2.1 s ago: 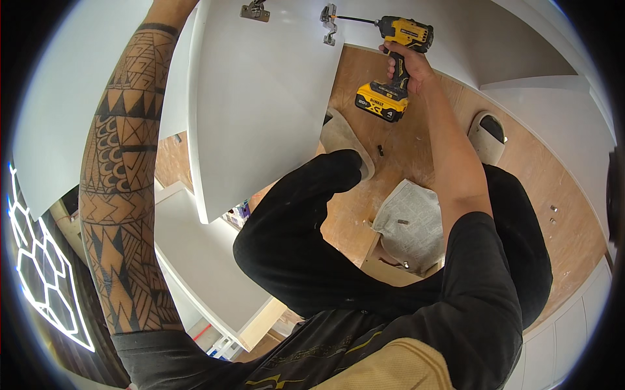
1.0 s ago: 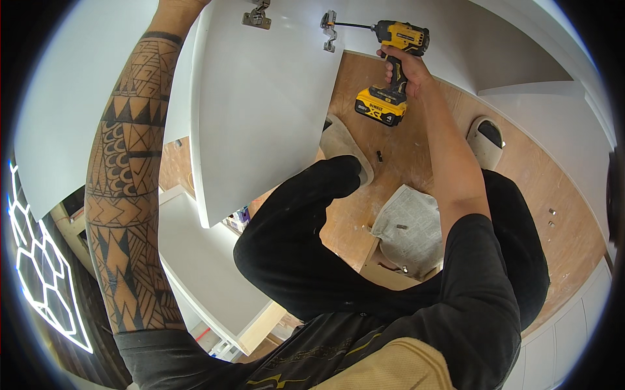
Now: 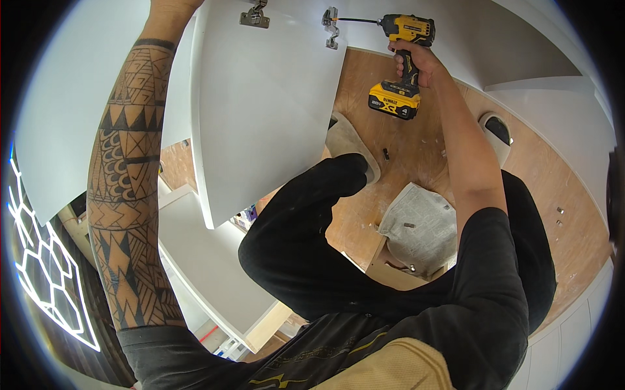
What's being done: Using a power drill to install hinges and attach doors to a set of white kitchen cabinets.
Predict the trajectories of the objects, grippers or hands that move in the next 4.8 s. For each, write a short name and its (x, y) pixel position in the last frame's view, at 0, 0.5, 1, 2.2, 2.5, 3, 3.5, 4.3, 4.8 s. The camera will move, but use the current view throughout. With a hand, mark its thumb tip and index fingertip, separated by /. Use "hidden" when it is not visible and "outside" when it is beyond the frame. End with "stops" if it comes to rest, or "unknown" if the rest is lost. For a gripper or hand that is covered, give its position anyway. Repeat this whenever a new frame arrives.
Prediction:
yellow and black cordless drill: (404, 64) (412, 68) (413, 69) (411, 69) (412, 70) (413, 70) (410, 69) (412, 69) (417, 70)
white cabinet door with hinges: (264, 106) (272, 101) (274, 100) (278, 94) (277, 92) (279, 89) (274, 90) (276, 94) (278, 88)
right hand: (391, 44)/(391, 48) (399, 47)/(398, 53) (401, 49)/(397, 47) (401, 49)/(394, 47) (400, 49)/(394, 47) (402, 51)/(396, 49) (400, 48)/(392, 45) (401, 48)/(393, 45) (406, 50)/(399, 48)

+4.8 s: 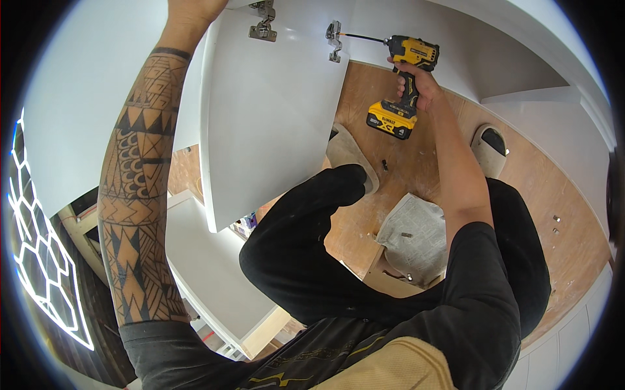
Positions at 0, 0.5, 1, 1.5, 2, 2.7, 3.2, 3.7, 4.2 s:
yellow and black cordless drill: (406, 84) (416, 102) (406, 42) (417, 1) outside (552, 29) (542, 18) (529, 6) outside
white cabinet door with hinges: (270, 115) (319, 86) (319, 86) (277, 49) (305, 13) outside outside stops
right hand: (396, 64)/(389, 61) (409, 79)/(401, 79) (382, 30)/(382, 32) outside outside (532, 10)/(538, 11) (521, 2)/(524, 1) outside outside

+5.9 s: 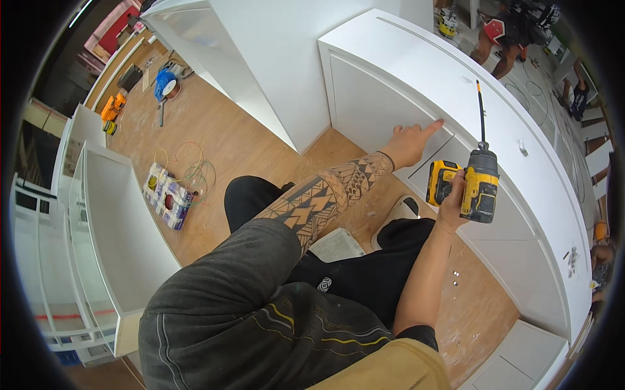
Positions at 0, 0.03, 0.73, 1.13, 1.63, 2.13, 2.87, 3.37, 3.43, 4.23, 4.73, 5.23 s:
yellow and black cordless drill: (467, 184) (467, 184) (464, 192) (457, 195) (450, 213) (444, 197) (391, 146) (390, 122) stops
white cabinet door with hinges: (376, 112) (376, 112) (376, 112) (375, 112) (368, 117) (327, 134) (298, 120) (295, 120) (295, 120) (296, 117) (297, 117) (300, 113)
left hand: (415, 143)/(438, 120) (415, 144)/(438, 121) (413, 144)/(438, 123) (416, 140)/(433, 122) (393, 159)/(403, 148) (307, 157)/(317, 149) (283, 116)/(267, 107) (285, 111)/(266, 112) (285, 110)/(266, 111) (283, 111)/(267, 112) (287, 109)/(267, 115) (283, 109)/(269, 109)
right hand: (458, 172)/(462, 172) (459, 173)/(464, 173) (454, 182)/(460, 180) (440, 187)/(450, 180) (432, 216)/(440, 204) (437, 185)/(439, 179) (391, 127)/(389, 129) (387, 102)/(384, 103) stops

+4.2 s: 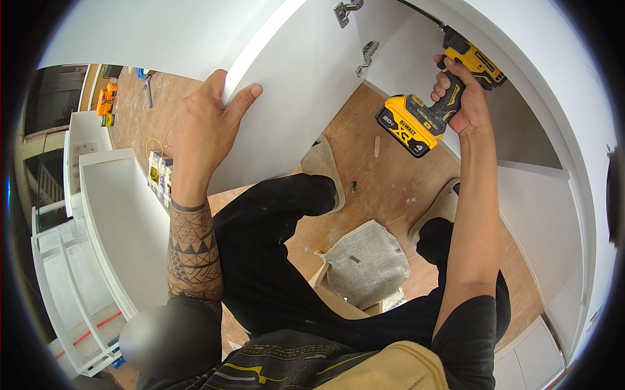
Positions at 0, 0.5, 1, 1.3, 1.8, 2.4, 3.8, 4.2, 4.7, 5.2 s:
yellow and black cordless drill: (448, 93) (447, 92) (446, 98) (415, 112) (401, 147) (432, 129) (417, 115) (414, 114) (414, 112) (419, 110)
white cabinet door with hinges: (285, 94) (284, 95) (287, 88) (325, 98) stops
small metal screw: hidden hidden hidden hidden hidden (363, 49) (351, 4) (349, 6) hidden hidden
left hand: (256, 90)/(232, 95) (260, 87)/(230, 104) (253, 88)/(232, 92) (466, 51)/(458, 1) unknown
right hand: (445, 61)/(436, 61) (442, 59)/(435, 60) (444, 64)/(436, 64) (419, 79)/(412, 81) (419, 95)/(416, 97) (439, 101)/(430, 99) (419, 86)/(413, 89) (415, 85)/(410, 85) (415, 79)/(409, 81) (416, 76)/(413, 77)

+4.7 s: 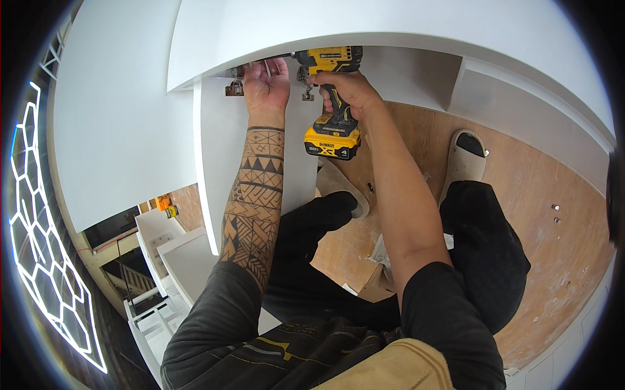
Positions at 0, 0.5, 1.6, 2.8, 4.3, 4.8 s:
yellow and black cordless drill: (334, 101) (331, 98) (334, 88) stops
white cabinet door with hinges: (228, 151) (228, 151) (224, 166) (241, 162) stops
left hand: (252, 64)/(248, 57) (267, 120)/(266, 104) (195, 180)/(185, 166) (218, 164)/(212, 170) stops
right hand: (310, 79)/(313, 81) (305, 78)/(311, 78) (311, 72)/(313, 72) (305, 59)/(312, 63) (304, 53)/(310, 58) (303, 54)/(308, 59)

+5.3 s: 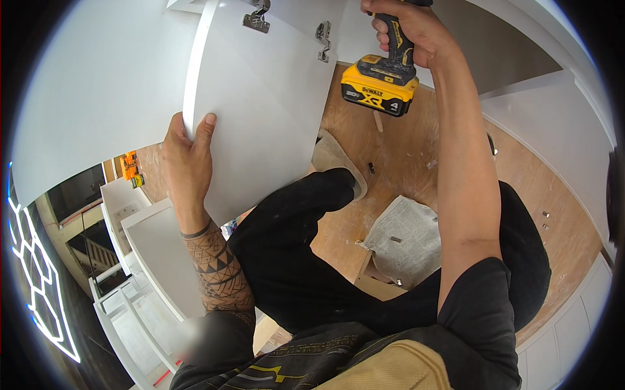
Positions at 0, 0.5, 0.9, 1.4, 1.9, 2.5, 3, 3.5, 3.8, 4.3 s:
left hand: (212, 111)/(199, 122) (213, 113)/(199, 124) (213, 113)/(199, 125) (213, 113)/(198, 124) (213, 111)/(199, 124) (212, 112)/(199, 124) (212, 112)/(199, 124) (212, 113)/(199, 125) (198, 109)/(189, 111) (196, 108)/(189, 108)

